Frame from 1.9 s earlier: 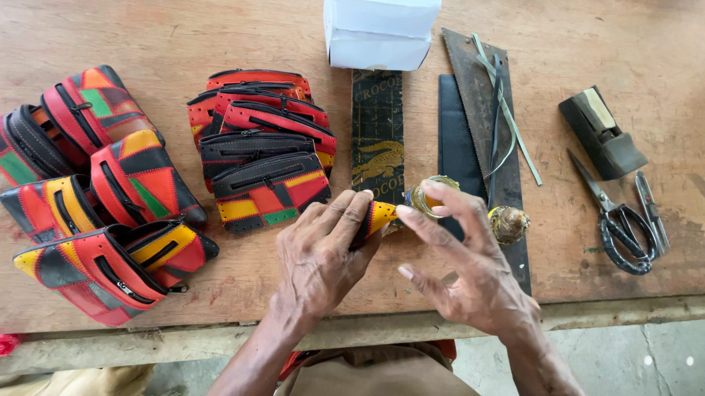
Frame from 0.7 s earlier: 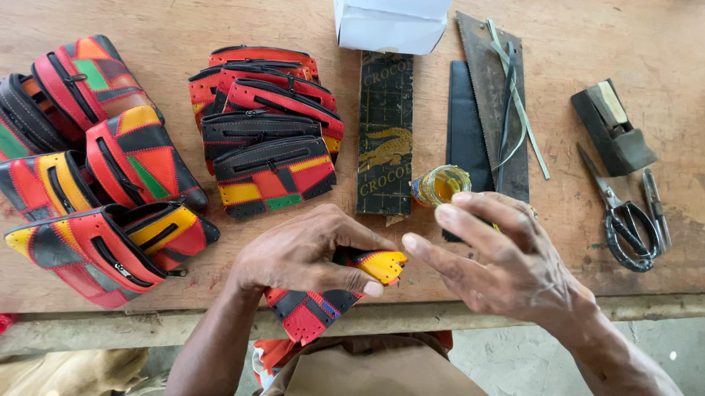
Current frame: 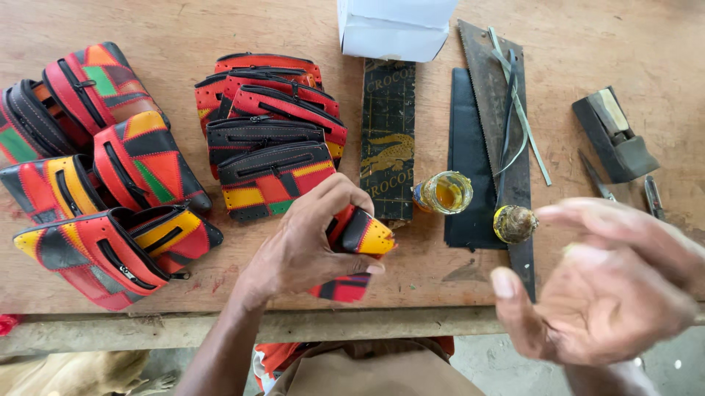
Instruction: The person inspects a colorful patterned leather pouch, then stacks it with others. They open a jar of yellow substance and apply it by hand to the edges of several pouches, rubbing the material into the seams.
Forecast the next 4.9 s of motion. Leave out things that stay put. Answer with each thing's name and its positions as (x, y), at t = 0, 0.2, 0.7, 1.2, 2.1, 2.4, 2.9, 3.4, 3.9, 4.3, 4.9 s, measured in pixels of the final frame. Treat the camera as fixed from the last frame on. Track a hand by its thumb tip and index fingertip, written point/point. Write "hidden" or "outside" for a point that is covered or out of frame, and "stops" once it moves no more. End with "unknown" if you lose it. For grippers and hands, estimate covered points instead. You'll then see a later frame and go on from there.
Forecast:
patchwork leather pouch with red zipper panel: (352, 251) (377, 244) (373, 240) (380, 259) (347, 220) (350, 218) (342, 219) (365, 270) (364, 281) (361, 288) (359, 225)
left hand: (380, 269)/(369, 215) (383, 259)/(373, 216) (335, 240)/(389, 228) (409, 288)/(401, 243) (390, 231)/(377, 196) (396, 231)/(383, 194) (394, 232)/(384, 198) (389, 307)/(394, 250) (384, 323)/(393, 268) (379, 331)/(394, 278) (267, 213)/(327, 164)
right hand: (438, 282)/(471, 236) (408, 272)/(448, 194) (405, 238)/(431, 177) (441, 235)/(455, 160) (467, 245)/(486, 194) (413, 296)/(424, 219) (417, 259)/(427, 218) (428, 276)/(419, 251) (428, 275)/(411, 270) (444, 269)/(415, 274) (416, 247)/(460, 173)

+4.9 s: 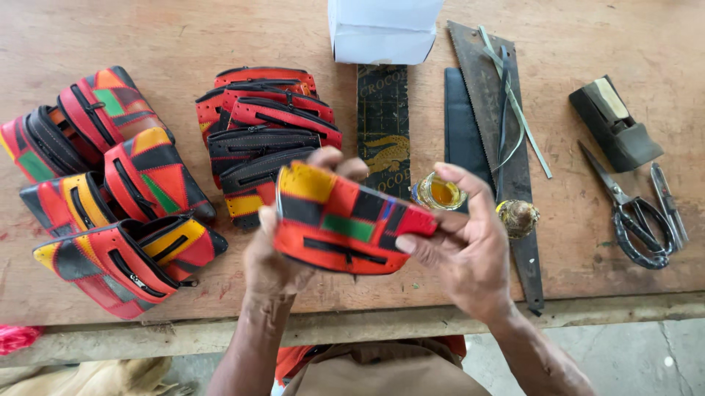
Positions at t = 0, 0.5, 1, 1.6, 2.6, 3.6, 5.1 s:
patchwork leather pouch with red zipper panel: (350, 222) (366, 207) (344, 213) (344, 209) (343, 212) (373, 238) (369, 231)
left hand: (257, 214)/(317, 165) (405, 233)/(395, 175) (377, 231)/(366, 187) (379, 223)/(371, 181) (383, 224)/(379, 181) (397, 268)/(386, 207) (391, 239)/(375, 204)
right hand: (408, 242)/(449, 167) (420, 246)/(450, 164) (443, 228)/(441, 190) (463, 244)/(483, 192) (420, 250)/(422, 204) (525, 225)/(703, 206) (405, 262)/(409, 212)

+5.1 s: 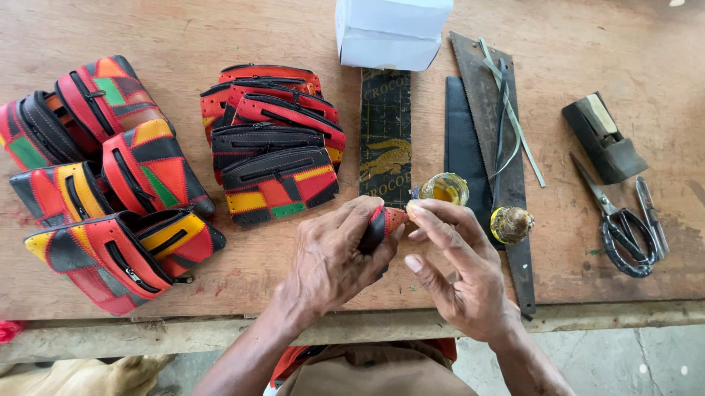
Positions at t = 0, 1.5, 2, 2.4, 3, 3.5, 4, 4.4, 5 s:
patchwork leather pouch with red zipper panel: (374, 228) (368, 205) (361, 206) (366, 207) (332, 254) (326, 272) (406, 48) (386, 51) (396, 49)
left hand: (396, 236)/(382, 201) (377, 209)/(360, 172) (373, 203)/(357, 170) (376, 207)/(358, 172) (313, 232)/(366, 179) (270, 272)/(363, 158) (334, 221)/(325, 188) (332, 216)/(325, 185) (317, 202)/(306, 161)
right hand: (410, 260)/(416, 210) (381, 301)/(405, 191) (453, 287)/(429, 185) (439, 301)/(398, 189) (478, 268)/(489, 192) (371, 285)/(383, 222) (457, 20)/outside (415, 29)/outside (451, 62)/(464, 2)

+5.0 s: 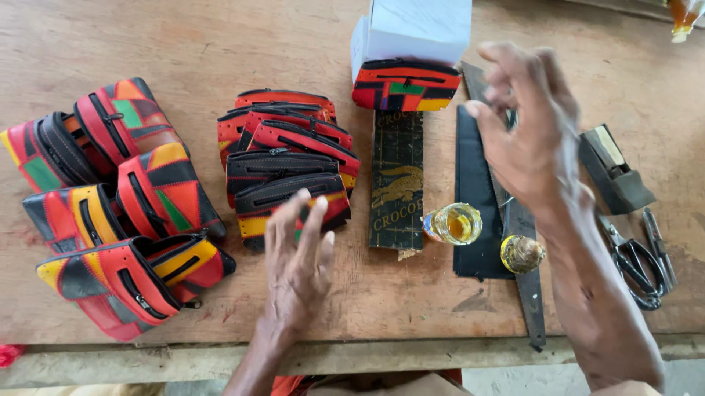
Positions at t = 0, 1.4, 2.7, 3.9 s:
patchwork leather pouch with black zipper panel: (291, 209) (353, 244) (371, 256) (354, 340)
left hand: (330, 236)/(322, 197) (380, 259)/(359, 198) (381, 271)/(390, 232) (404, 350)/(392, 321)
right hand: (464, 103)/(480, 53) (572, 253)/(648, 205) (426, 287)/(418, 256) (450, 287)/(421, 294)

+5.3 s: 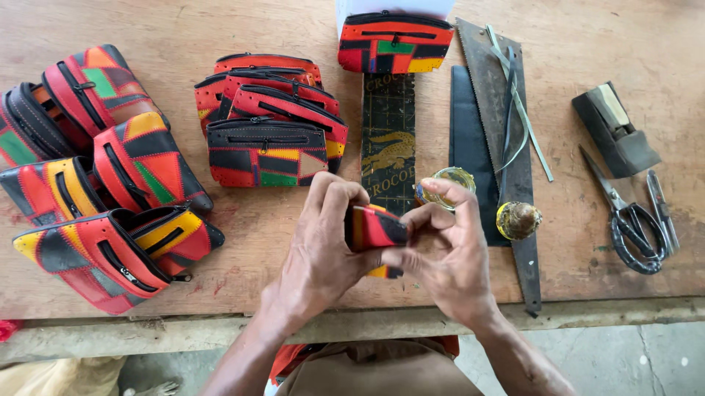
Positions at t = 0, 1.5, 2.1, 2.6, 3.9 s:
patchwork leather pouch with black zipper panel: (374, 236) (362, 228) (370, 228) (366, 224) (338, 211)
left hand: (389, 257)/(363, 199) (390, 231)/(369, 210) (397, 233)/(382, 219) (392, 228)/(378, 214) (370, 203)/(347, 181)
right hand: (394, 257)/(431, 181) (464, 242)/(471, 198) (403, 285)/(406, 213) (416, 235)/(411, 203) (444, 287)/(402, 194)

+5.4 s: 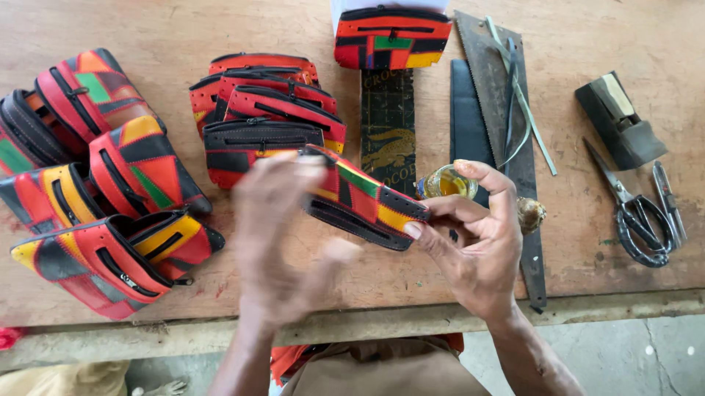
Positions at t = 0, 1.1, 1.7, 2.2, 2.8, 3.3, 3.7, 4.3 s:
patchwork leather pouch with black zipper panel: (358, 198) (344, 215) (339, 220) (339, 220) (360, 229) (364, 229) (370, 267) (363, 294)
left hand: (356, 248)/(302, 165) (389, 227)/(366, 194) (386, 226)/(370, 199) (379, 229)/(367, 195) (392, 237)/(371, 205) (394, 235)/(375, 205) (400, 288)/(393, 268) (384, 325)/(381, 311)
right hand: (415, 232)/(463, 172) (462, 224)/(463, 188) (406, 285)/(414, 213) (409, 251)/(413, 208) (455, 234)/(454, 189) (472, 232)/(479, 199) (435, 291)/(430, 252) (437, 275)/(418, 281)

